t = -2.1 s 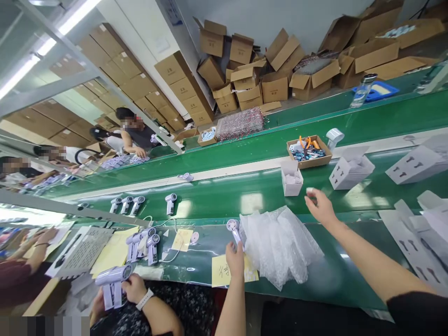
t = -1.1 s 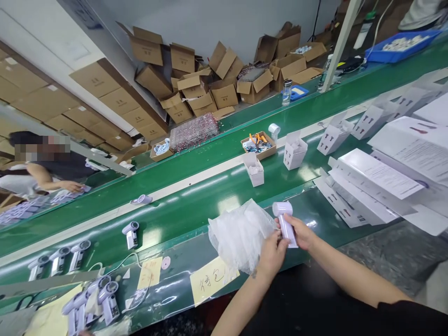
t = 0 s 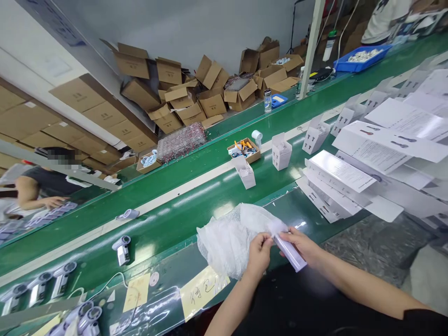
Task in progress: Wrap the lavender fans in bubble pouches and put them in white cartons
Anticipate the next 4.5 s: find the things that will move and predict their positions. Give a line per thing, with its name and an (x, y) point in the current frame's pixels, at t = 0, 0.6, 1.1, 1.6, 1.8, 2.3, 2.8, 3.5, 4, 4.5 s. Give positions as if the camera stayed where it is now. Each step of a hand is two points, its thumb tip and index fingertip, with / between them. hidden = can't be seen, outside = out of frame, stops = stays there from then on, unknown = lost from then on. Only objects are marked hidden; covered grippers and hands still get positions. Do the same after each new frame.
lavender handheld fan: (288, 250) (301, 271) (279, 246) (249, 230) (239, 225) (254, 217) (264, 216) (226, 186) (238, 174) (238, 174)
bubble wrap pouch: (265, 222) (292, 258) (280, 246) (247, 229) (236, 223) (252, 217) (262, 216) (226, 186) (238, 174) (238, 174)
bubble wrap pouch: hidden hidden hidden hidden hidden hidden hidden hidden (211, 251) (160, 318)
small white carton: hidden hidden (355, 176) (330, 193) (285, 216) (265, 217) (264, 216) (225, 187) (238, 176) (238, 176)
left hand: (272, 241)/(275, 244) (293, 271)/(286, 270) (288, 265)/(288, 239) unknown
right hand: (280, 235)/(283, 235) (318, 274)/(329, 285) (310, 242)/(312, 242) (335, 210)/(334, 208) (291, 231)/(290, 226) (273, 233)/(271, 224) (276, 229)/(273, 222) (228, 188)/(223, 183) (225, 235)/(227, 233) (201, 263)/(204, 243)

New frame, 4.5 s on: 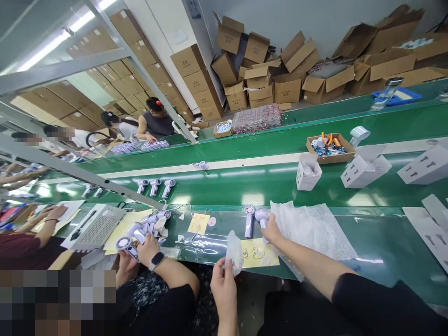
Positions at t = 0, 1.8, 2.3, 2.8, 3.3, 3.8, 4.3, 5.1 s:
lavender handheld fan: (262, 219) hidden outside outside outside (435, 258) (404, 214) (402, 244)
bubble wrap pouch: (234, 252) hidden (445, 257) (407, 265) outside (420, 253) (395, 211) (398, 243)
small white carton: hidden hidden hidden hidden hidden outside (399, 235) (394, 240)

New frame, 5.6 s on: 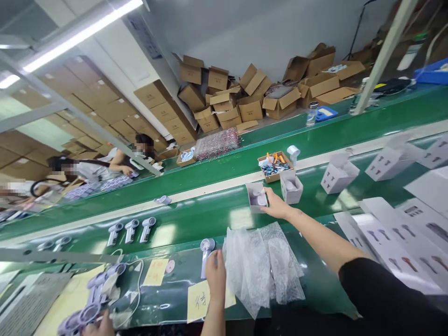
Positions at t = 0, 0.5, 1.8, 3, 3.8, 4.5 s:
lavender handheld fan: (260, 199) (292, 210) stops
lavender handheld fan: (206, 255) (202, 254) (325, 332) (330, 299) (280, 250) (293, 258)
bubble wrap pouch: (260, 199) (292, 210) stops
bubble wrap pouch: hidden hidden (300, 260) (319, 286) (273, 243) (287, 251)
small white carton: (257, 197) (288, 191) stops
small white carton: hidden hidden hidden hidden (353, 227) (312, 255)
left hand: (221, 250)/(221, 250) (200, 259)/(202, 265) (293, 287)/(299, 285) (333, 320)/(328, 270) (262, 242)/(258, 233) (274, 246)/(270, 238)
right hand: (263, 208)/(260, 191) (261, 223)/(263, 221) (313, 302)/(314, 297) (330, 286)/(334, 287) (368, 256)/(367, 260) (312, 273)/(315, 252)

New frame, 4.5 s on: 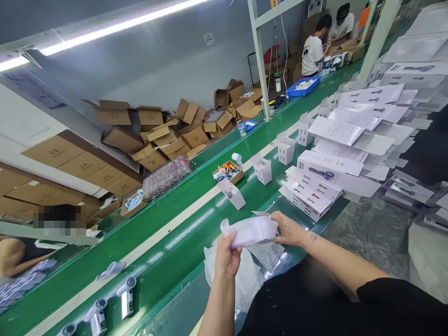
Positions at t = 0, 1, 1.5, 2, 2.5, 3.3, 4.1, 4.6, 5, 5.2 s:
lavender handheld fan: (251, 231) (269, 214) (196, 204) (223, 191) stops
lavender handheld fan: hidden (195, 286) (191, 290) (188, 300) (271, 240) (275, 270) (283, 264) (273, 240) (250, 230) (241, 226)
bubble wrap pouch: (249, 231) (269, 214) (196, 204) (223, 191) stops
bubble wrap pouch: hidden hidden hidden hidden (235, 250) (242, 248) (277, 263) (269, 240) (247, 230) (240, 227)
small white carton: (270, 225) (277, 223) (210, 209) (217, 205) stops
small white carton: hidden hidden hidden hidden hidden hidden (319, 174) (329, 171) (271, 214) (270, 217)
left hand: (236, 231)/(233, 229) (286, 241)/(280, 229) (199, 293)/(201, 296) (198, 304)/(205, 305) (256, 276)/(256, 270) (255, 268)/(259, 271) (270, 257)/(267, 252) (264, 239)/(263, 241) unknown
right hand: (273, 238)/(268, 221) (282, 234)/(279, 216) (214, 216)/(210, 202) (231, 237)/(235, 237) (272, 237)/(272, 234) (272, 264)/(269, 251) (291, 249)/(293, 252) (353, 183)/(365, 177) (291, 211)/(290, 216) (282, 220)/(282, 224)

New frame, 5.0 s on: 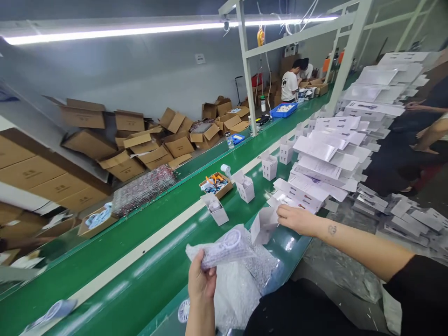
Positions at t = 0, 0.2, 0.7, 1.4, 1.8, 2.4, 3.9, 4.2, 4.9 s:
lavender handheld fan: (246, 242) (238, 239) (243, 236) (260, 232) (261, 229) (188, 225) (224, 197) stops
lavender handheld fan: (185, 311) (185, 311) (185, 311) (185, 311) (185, 311) (186, 313) (280, 278) (278, 273) hidden
bubble wrap pouch: (244, 242) (236, 240) (241, 236) (258, 228) (260, 230) (188, 225) (224, 197) stops
bubble wrap pouch: hidden hidden hidden hidden hidden hidden (249, 237) (258, 233) (262, 249)
small white carton: (265, 225) (264, 228) (262, 239) (261, 236) (258, 231) (189, 229) (225, 200) stops
right hand: (284, 221)/(283, 226) (275, 231)/(275, 236) (260, 251)/(257, 231) (263, 246)/(259, 235) (262, 244)/(258, 225) (199, 231)/(190, 222) (267, 264)/(269, 261) (271, 260)/(271, 257) unknown

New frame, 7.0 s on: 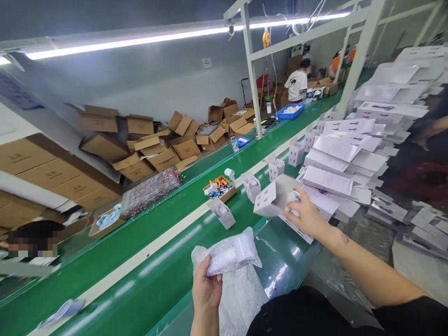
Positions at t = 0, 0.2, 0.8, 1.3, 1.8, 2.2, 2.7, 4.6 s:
lavender handheld fan: (230, 255) (239, 254) (246, 239) (252, 240) (256, 243) (235, 231) (201, 229) hidden
bubble wrap pouch: (227, 255) (236, 254) (244, 240) (250, 239) (254, 243) (235, 231) (201, 229) hidden
small white carton: (276, 198) (258, 240) (256, 244) (256, 244) (256, 245) (235, 229) (200, 231) hidden
left hand: (210, 256)/(209, 256) (219, 253)/(218, 253) (230, 243)/(231, 237) (247, 255)/(249, 248) (262, 253)/(254, 238) (240, 269)/(242, 264) (239, 321)/(246, 323) unknown
right hand: (284, 211)/(287, 212) (265, 255)/(261, 248) (261, 258)/(258, 240) (258, 254)/(254, 239) (259, 256)/(253, 237) (241, 237)/(234, 221) (204, 234)/(198, 222) unknown

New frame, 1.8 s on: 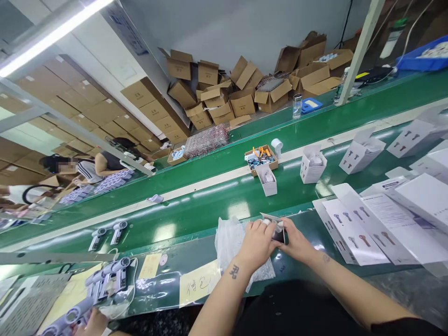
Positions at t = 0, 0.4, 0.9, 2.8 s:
lavender handheld fan: (277, 229) (260, 208) (232, 189) hidden
bubble wrap pouch: (276, 228) (260, 208) (232, 189) hidden
small white carton: (277, 231) (260, 206) (231, 191) hidden
left hand: (279, 242)/(277, 224) (252, 243)/(256, 239) (240, 272)/(245, 276) unknown
right hand: (276, 241)/(276, 222) (264, 215)/(262, 198) (233, 194)/(230, 182) unknown

